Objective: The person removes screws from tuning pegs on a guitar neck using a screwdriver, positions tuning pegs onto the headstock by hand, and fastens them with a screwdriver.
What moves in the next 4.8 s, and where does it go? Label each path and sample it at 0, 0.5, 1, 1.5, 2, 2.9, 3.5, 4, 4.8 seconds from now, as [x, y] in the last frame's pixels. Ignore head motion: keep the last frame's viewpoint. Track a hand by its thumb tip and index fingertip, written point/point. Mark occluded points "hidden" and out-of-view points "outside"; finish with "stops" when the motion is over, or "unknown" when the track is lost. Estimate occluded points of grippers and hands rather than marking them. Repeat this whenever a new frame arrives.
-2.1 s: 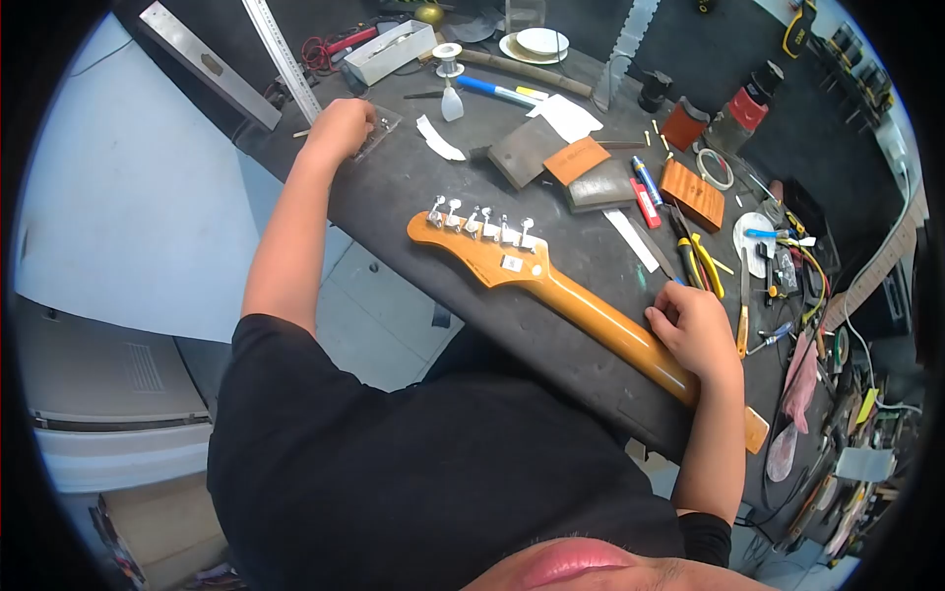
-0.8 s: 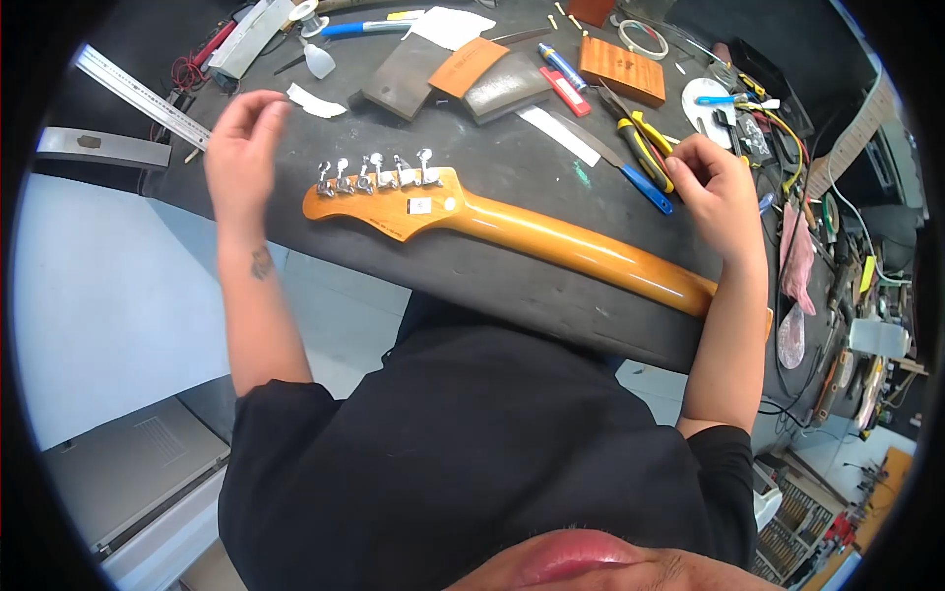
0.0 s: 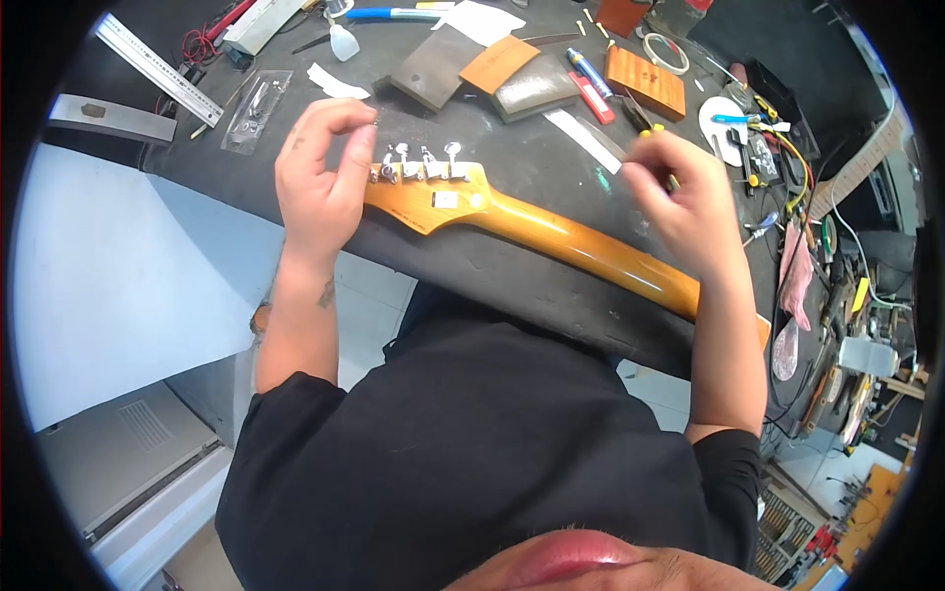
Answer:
yellow and black screwdriver: [749, 164] [749, 164] [749, 164] [749, 164] [749, 164] [749, 164] [750, 165] [751, 166] [502, 58]
small metal screw: [375, 123] [403, 154] hidden hidden hidden hidden hidden hidden [447, 167]
left hand: [368, 129]/[367, 119] [396, 161]/[396, 153] [436, 183]/[444, 171] [433, 181]/[447, 169] [439, 177]/[446, 168] [439, 179]/[450, 169] [436, 187]/[453, 174] [439, 191]/[454, 174] [434, 180]/[437, 166]
right hand: [629, 172]/[636, 167] [425, 171]/[423, 147] [435, 147]/[428, 137] [440, 148]/[430, 140] [441, 149]/[430, 143] [440, 148]/[429, 143] [674, 117]/[671, 109] [745, 179]/[747, 175] [474, 116]/[476, 102]

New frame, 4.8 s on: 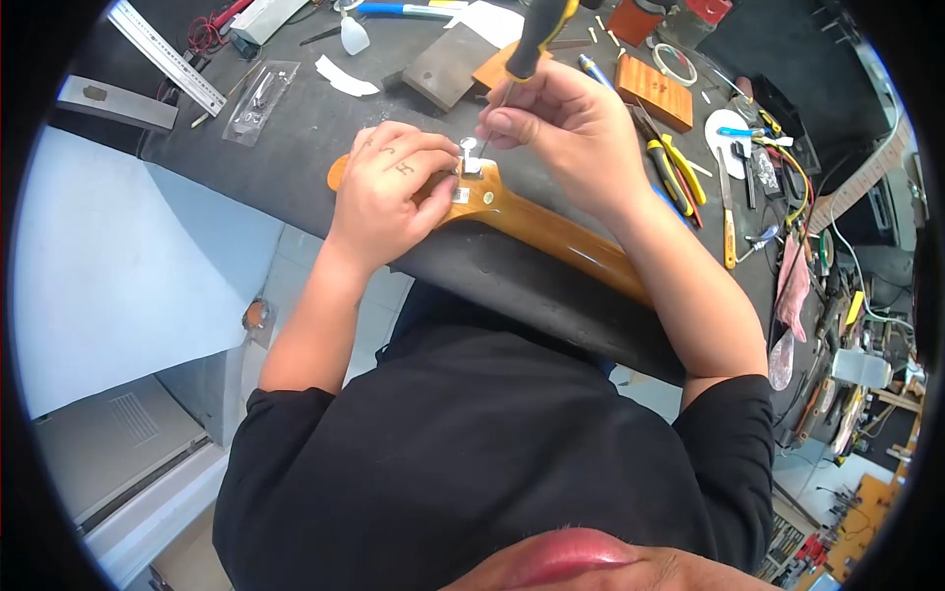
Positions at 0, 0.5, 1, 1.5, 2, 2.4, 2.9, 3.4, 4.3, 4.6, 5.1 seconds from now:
yellow and black screwdriver: [524, 59] [481, 90] [473, 100] [444, 96] [431, 104] [422, 109] [449, 114] [449, 111] [419, 112] [411, 112] [401, 118]
left hand: [444, 179]/[449, 165] [445, 177]/[450, 159] [445, 176]/[449, 156] [453, 165]/[452, 155] [455, 166]/[455, 159] [453, 152]/[446, 152] [457, 151]/[463, 148] [462, 151]/[473, 138] [434, 145]/[446, 133] [449, 147]/[463, 137] [439, 146]/[443, 137]
right hand: [493, 115]/[494, 102] [471, 144]/[467, 129] [456, 148]/[470, 133] [464, 125]/[487, 103] [475, 152]/[477, 123] [455, 152]/[455, 124] [492, 165]/[487, 132] [467, 166]/[460, 132] [395, 138]/[386, 109] [381, 123]/[370, 96] [381, 129]/[368, 99]

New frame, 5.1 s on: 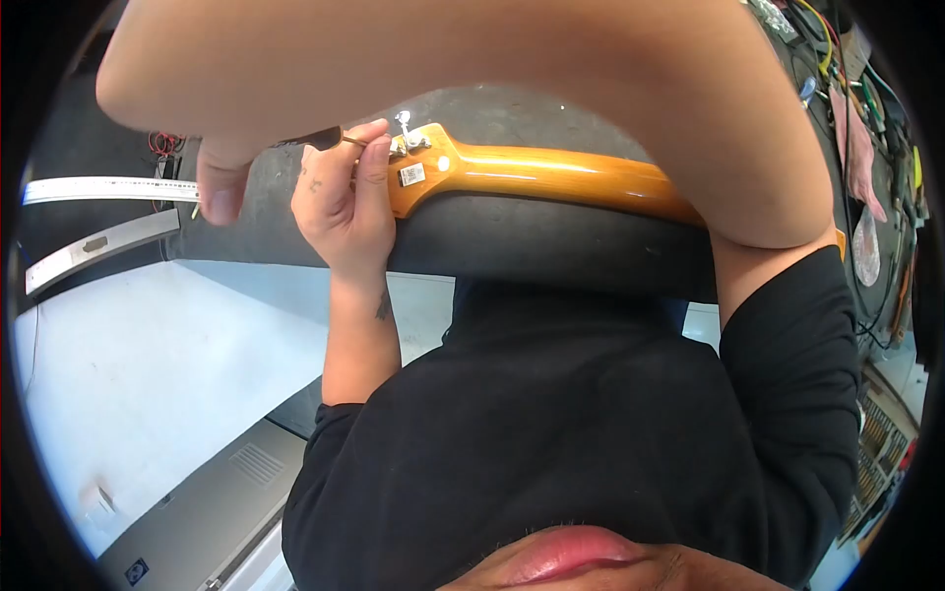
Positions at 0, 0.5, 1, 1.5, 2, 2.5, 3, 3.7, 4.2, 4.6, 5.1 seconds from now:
wooden guitar neck: [529, 173] [529, 173] [529, 173] [529, 173] [529, 173] [529, 173] [529, 173] [568, 198] [468, 165] stops
yellow and black screwdriver: [322, 137] [345, 130] [349, 123] [356, 110] [347, 116] [345, 138] [369, 136] [667, 57] [676, 55] stops
left hand: [373, 143]/[373, 132] [392, 144]/[389, 134] [395, 147]/[393, 143] [393, 171]/[404, 155] [397, 181]/[404, 159] [401, 188]/[408, 167] [389, 177]/[393, 162] [427, 245]/[385, 142] [417, 219]/[381, 128] [420, 223]/[393, 131] [420, 219]/[392, 127]
right hand: [308, 159]/[287, 137] [333, 173]/[299, 144] [349, 160]/[310, 122] [388, 106]/[333, 72] [394, 106]/[330, 72] [350, 124]/[296, 93] outside [681, 37]/[672, 5] [471, 196]/[431, 135] [462, 179]/[426, 126] [459, 178]/[413, 125]

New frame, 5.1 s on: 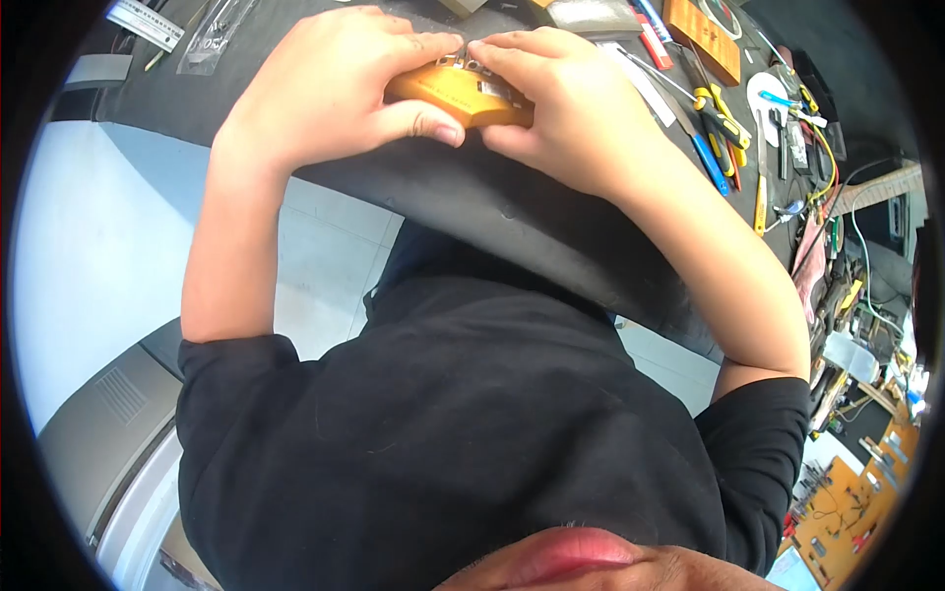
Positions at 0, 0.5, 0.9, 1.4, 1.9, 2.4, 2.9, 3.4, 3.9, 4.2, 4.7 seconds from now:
wooden guitar neck: [505, 106] [507, 98] [508, 101] [483, 128] [590, 179] [583, 179] [587, 178] [578, 166] [501, 144] [510, 130] [591, 171]
left hand: [443, 141]/[459, 40] [449, 133]/[458, 38] [442, 140]/[453, 43] [438, 168]/[449, 55] [432, 180]/[423, 55] [434, 178]/[403, 70] [427, 178]/[410, 78] [433, 171]/[412, 61] [439, 153]/[386, 80] [439, 157]/[410, 68] [437, 161]/[417, 57]
right hand: [491, 121]/[479, 50] [501, 114]/[479, 39] [491, 122]/[481, 48] [472, 144]/[465, 60] [434, 102]/[469, 87] [452, 116]/[475, 100] [447, 108]/[465, 86] [450, 90]/[464, 72] [452, 143]/[473, 80] [518, 124]/[534, 47] [724, 134]/[737, 116]

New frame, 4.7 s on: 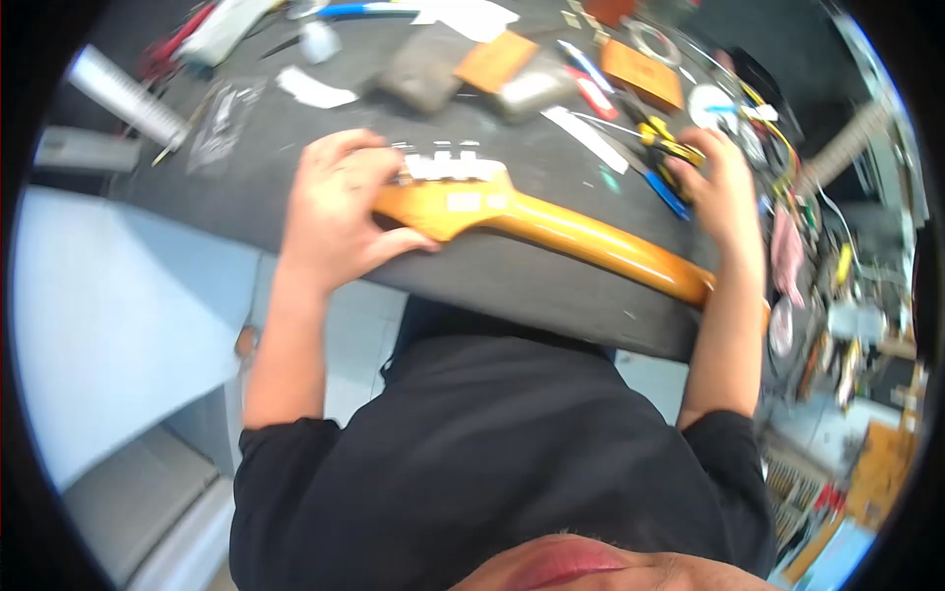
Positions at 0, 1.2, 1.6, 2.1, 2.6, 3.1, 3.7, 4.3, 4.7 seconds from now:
yellow and black screwdriver: [664, 145] [693, 118] [690, 119] [685, 121] [686, 124] [737, 33] [595, 26] [489, 102] [435, 149]
small metal screw: hidden hidden hidden hidden [249, 84] [443, 156] [416, 162] [356, 150] [361, 162]
left hand: [431, 244]/[401, 160] [226, 97]/[236, 87] [235, 99]/[249, 88] [244, 101]/[253, 87] [238, 87]/[242, 76] [424, 162]/[436, 152] [407, 158]/[409, 159] [349, 156]/[352, 143] [349, 165]/[348, 157]
right hand: [675, 161]/[684, 141] [716, 133]/[707, 119] [713, 133]/[703, 120] [709, 134]/[699, 121] [706, 134]/[697, 123] [765, 37]/[735, 14] outside outside [428, 182]/[418, 132]

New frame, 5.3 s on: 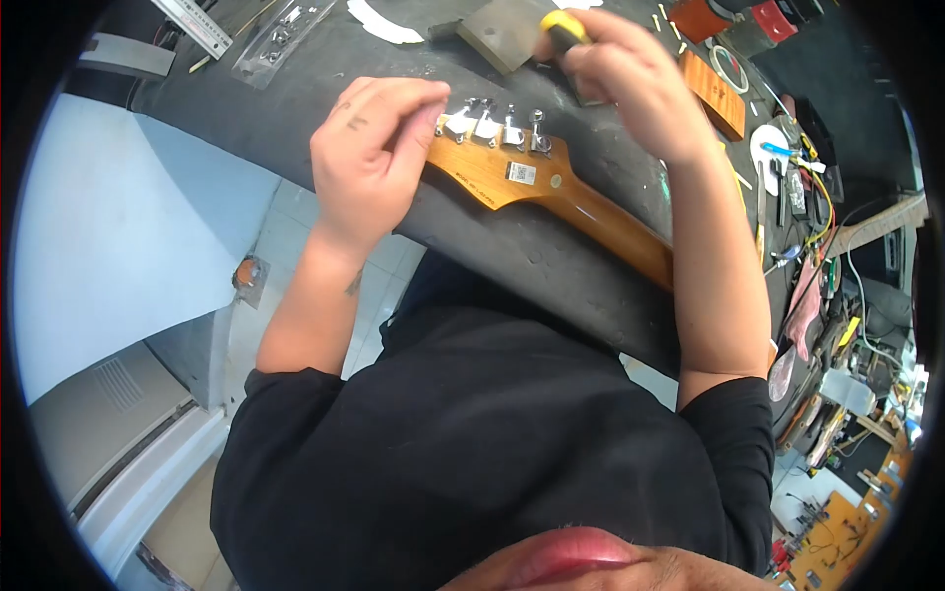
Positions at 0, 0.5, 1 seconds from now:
yellow and black screwdriver: [565, 38] [686, 78] [698, 109]
small metal screw: [446, 99] [499, 147] [501, 147]
left hand: [435, 109]/[441, 95] [481, 145]/[495, 137] [485, 146]/[502, 140]
right hand: [556, 58]/[536, 42] [708, 18]/outside [716, 25]/[673, 7]

